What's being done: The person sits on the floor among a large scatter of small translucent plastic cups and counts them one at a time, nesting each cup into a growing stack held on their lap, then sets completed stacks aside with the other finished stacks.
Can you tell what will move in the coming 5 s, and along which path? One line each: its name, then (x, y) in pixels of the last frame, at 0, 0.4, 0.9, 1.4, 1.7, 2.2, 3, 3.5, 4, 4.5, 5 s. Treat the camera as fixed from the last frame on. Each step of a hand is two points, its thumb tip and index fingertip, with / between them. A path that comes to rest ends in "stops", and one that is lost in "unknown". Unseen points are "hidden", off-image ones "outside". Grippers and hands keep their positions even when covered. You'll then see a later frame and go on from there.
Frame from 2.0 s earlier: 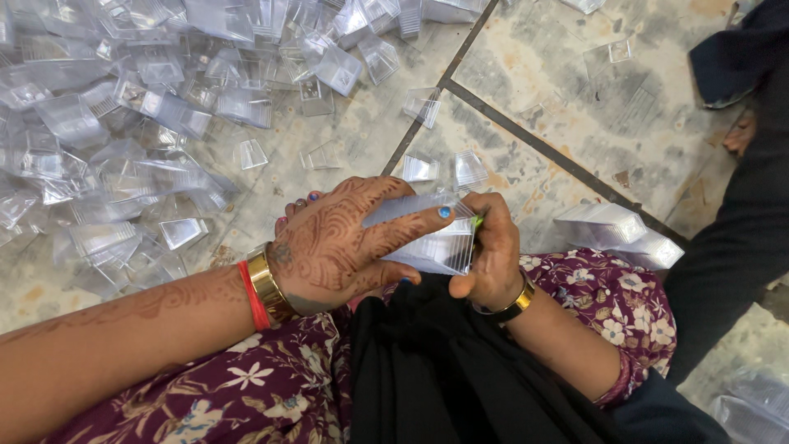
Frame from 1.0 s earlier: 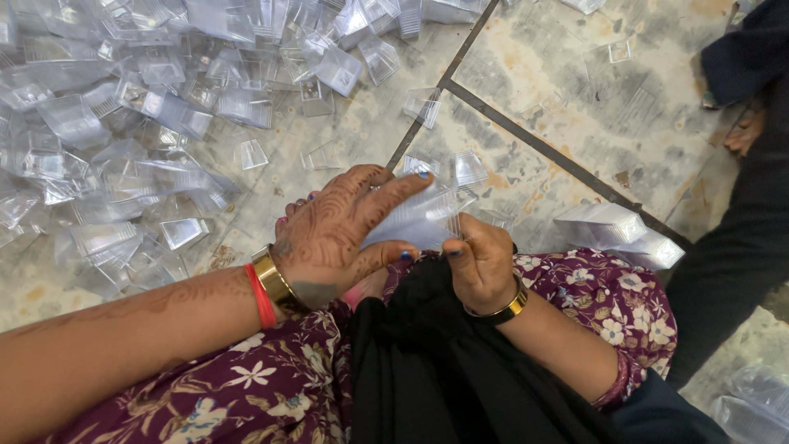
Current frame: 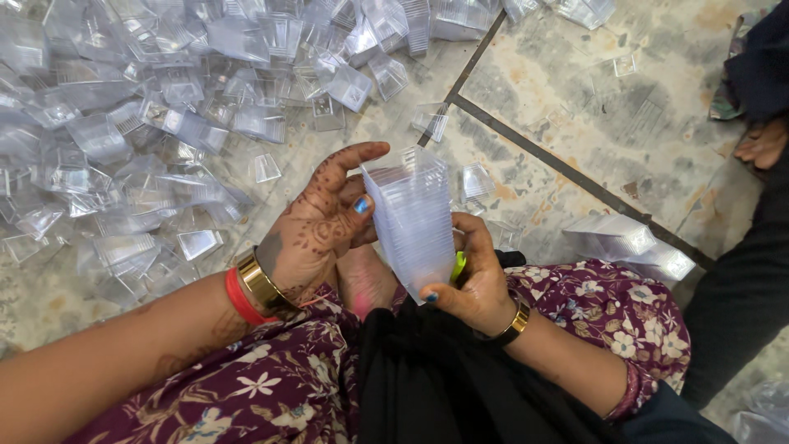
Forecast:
tall stack of clear plastic cups: (413, 224) (397, 224) (380, 262) (394, 276) (396, 284) (396, 286) (387, 267) (367, 249) (397, 236) (412, 245) (408, 248)
neon green craft knife: (459, 264) (452, 274) (423, 315) (448, 258) (447, 258) (444, 268) (459, 271) (425, 279) (446, 295) (459, 280) (471, 280)
left hand: (369, 203)/(384, 147) (328, 166)/(381, 149) (335, 160)/(407, 205) (410, 239)/(418, 234) (422, 261)/(421, 243) (423, 267)/(418, 242) (396, 207)/(404, 225) (316, 158)/(370, 189) (327, 153)/(389, 156) (402, 237)/(395, 164) (388, 223)/(354, 149)
right hand: (428, 293)/(442, 220) (402, 293)/(445, 234) (397, 352)/(411, 279) (438, 334)/(438, 244) (435, 331)/(436, 243) (423, 327)/(437, 257) (444, 300)/(452, 274) (402, 316)/(403, 257) (409, 318)/(433, 241) (441, 303)/(446, 214) (450, 303)/(439, 225)

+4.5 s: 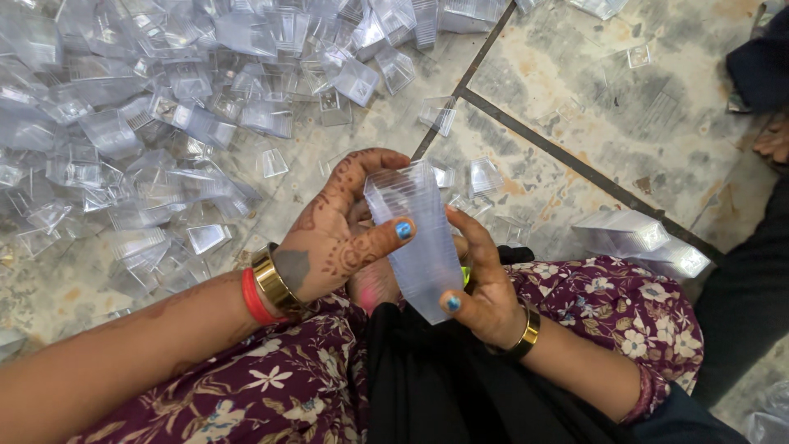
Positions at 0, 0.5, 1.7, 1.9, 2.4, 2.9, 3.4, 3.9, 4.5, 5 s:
tall stack of clear plastic cups: (417, 241) (413, 244) (435, 230) (425, 246) (409, 244) (423, 260) (425, 268) (425, 260) (425, 242) (389, 213)
neon green craft knife: (465, 276) (477, 277) (475, 263) (473, 269) (471, 246) (478, 249) (477, 251) (479, 268) (437, 260) (415, 255)
left hand: (406, 233)/(400, 159) (392, 219)/(358, 144) (410, 283)/(406, 171) (395, 237)/(389, 195) (411, 270)/(416, 175) (415, 314)/(452, 230) (415, 321)/(459, 251) (412, 312)/(461, 240) (419, 294)/(439, 194) (404, 231)/(383, 146)
right hand: (446, 299)/(451, 210) (455, 299)/(445, 221) (446, 297)/(493, 193) (449, 275)/(477, 184) (486, 244)/(463, 210) (470, 323)/(461, 231) (455, 320)/(464, 236) (456, 302)/(456, 234) (459, 279)/(463, 245) (449, 242)/(454, 244)

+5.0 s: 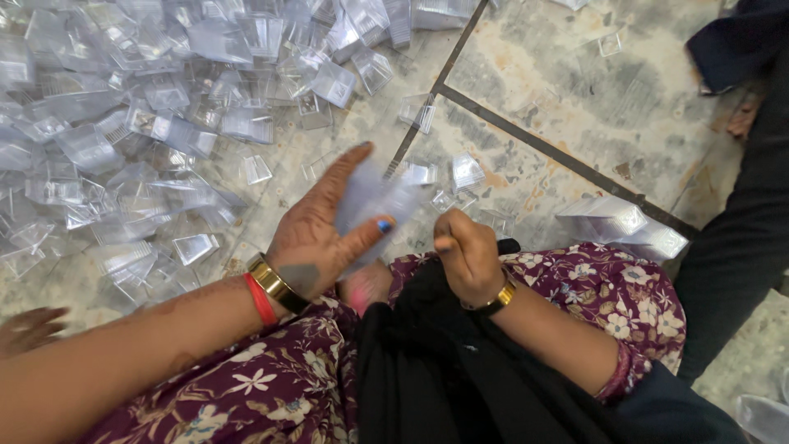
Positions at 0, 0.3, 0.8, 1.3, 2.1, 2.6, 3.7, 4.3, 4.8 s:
tall stack of clear plastic cups: (374, 212) (338, 218) (334, 217) (322, 217) (327, 212) (445, 215) (418, 209) (384, 189) (429, 203)
neon green craft knife: (404, 252) (394, 250) (381, 280) (426, 265) (480, 283) (547, 317) (518, 286) (373, 273) (373, 273)
left hand: (389, 228)/(363, 147) (339, 180)/(324, 141) (347, 175)/(332, 136) (353, 173)/(336, 132) (392, 173)/(355, 133) (448, 289)/(392, 125) (424, 241)/(367, 136) (405, 192)/(351, 137) (427, 204)/(405, 168)
right hand: (435, 237)/(441, 238) (395, 261)/(393, 240) (389, 279)/(369, 270) (404, 278)/(398, 274) (447, 315)/(456, 214) (506, 342)/(511, 249) (503, 321)/(500, 227) (432, 201)/(411, 189) (476, 156)/(434, 170)

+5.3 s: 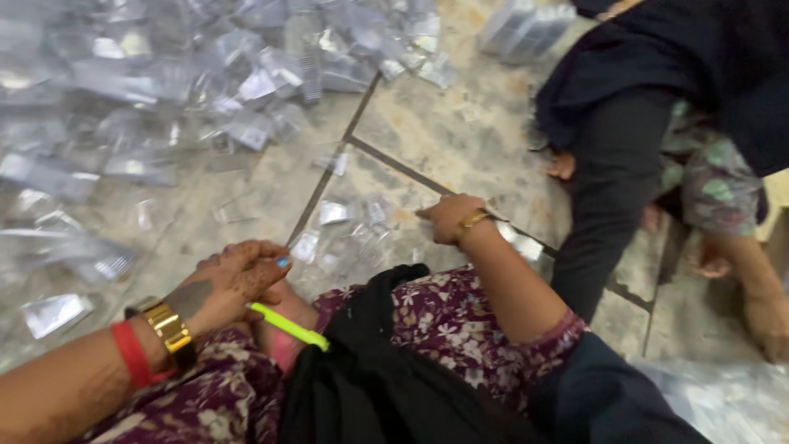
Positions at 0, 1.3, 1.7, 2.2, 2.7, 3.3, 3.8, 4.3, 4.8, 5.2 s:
short stack of clear plastic cups: hidden (297, 157) (297, 157) (297, 157) (265, 208) (297, 274) (332, 316) (327, 310) (329, 304) (326, 317)
slim stack of clear ribbed cups: hidden hidden hidden (343, 155) (341, 196) stops
left hand: (284, 261)/(282, 257) (304, 306)/(298, 297) (298, 303)/(293, 296) (290, 312)/(294, 310) (258, 232)/(250, 200) (276, 290)/(274, 250) (321, 323)/(304, 270) (308, 302)/(295, 261) (292, 288)/(283, 254) (307, 313)/(304, 269)
right hand: (437, 231)/(422, 209) (276, 90)/(271, 56) (300, 108)/(288, 78) (326, 197)/(317, 159) (324, 335)/(316, 311) (318, 305)/(312, 238) (340, 342)/(321, 297) (337, 330)/(327, 283) (343, 323)/(334, 275) (334, 340)/(319, 294)

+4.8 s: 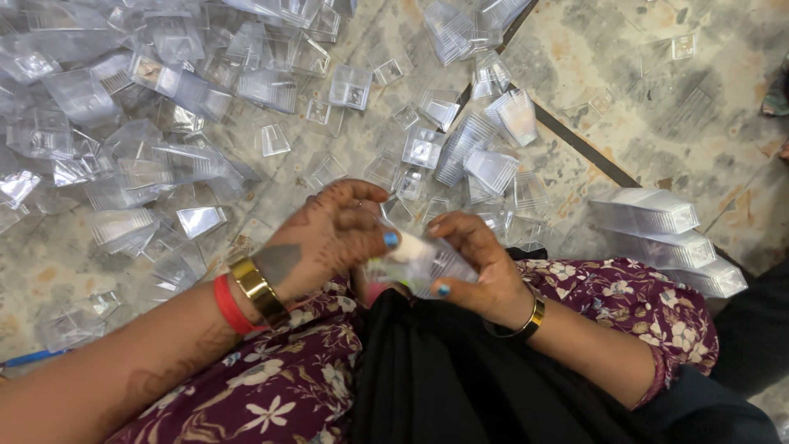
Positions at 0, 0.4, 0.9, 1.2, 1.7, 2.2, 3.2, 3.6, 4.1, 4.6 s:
short stack of clear plastic cups: (425, 264) (420, 275) (417, 280) (440, 224) (461, 208) (432, 222) (435, 215) (434, 250) (432, 240) (434, 220)
small clear plastic cup: (423, 147) (423, 147) (423, 147) (423, 147) (407, 144) (412, 203) hidden hidden hidden hidden
left hand: (392, 245)/(388, 202) (402, 274)/(406, 220) (406, 262)/(389, 208) (406, 204)/(393, 166) (399, 184)/(400, 160) (401, 217)/(418, 175) (389, 201)/(400, 165) (390, 190)/(387, 160) (409, 216)/(420, 192) (333, 133)/(339, 123)
right hand: (437, 289)/(436, 235) (423, 300)/(417, 249) (415, 283)/(406, 234) (442, 215)/(444, 183) (461, 185)/(463, 159) (427, 226)/(423, 185) (430, 228)/(428, 189) (430, 231)/(426, 213) (422, 232)/(419, 198) (433, 213)/(425, 184)

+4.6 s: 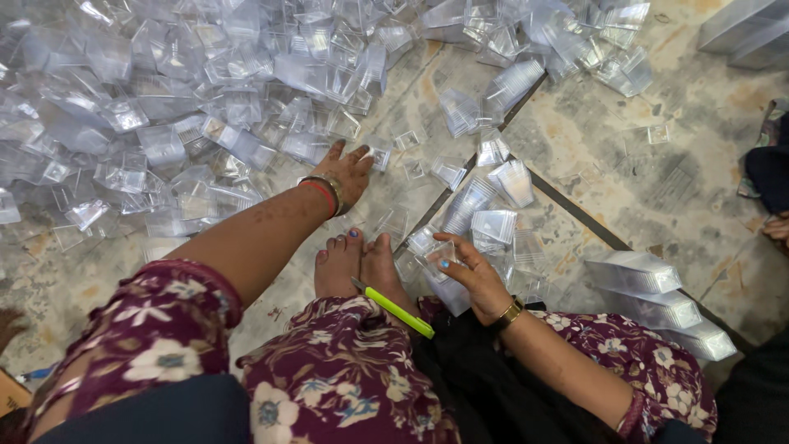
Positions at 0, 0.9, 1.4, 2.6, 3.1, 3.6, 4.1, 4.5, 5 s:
short stack of clear plastic cups: (443, 274) (436, 273) (451, 265) (471, 261) (451, 279) (455, 283) (459, 289) (444, 285) (446, 277)
small clear ribbed plastic cup: (375, 154) (424, 252) hidden hidden hidden hidden hidden hidden hidden
few nested clear plastic cups: (493, 231) (493, 231) (493, 231) (473, 225) hidden hidden hidden hidden hidden
left hand: (356, 189)/(362, 180) (404, 266)/(430, 225) (402, 240)/(411, 210) (413, 265)/(412, 243) (424, 241)/(422, 237) (429, 256)/(433, 252) (355, 222)/(360, 197) (399, 242)/(408, 240) (326, 212)/(313, 179)
right hand: (441, 267)/(435, 239) (431, 279)/(430, 241) (457, 261)/(457, 220) (468, 235)/(468, 226) (447, 259)/(441, 242) (449, 268)/(444, 230) (465, 250)/(438, 257) (437, 278)/(432, 239) (442, 267)/(436, 234)

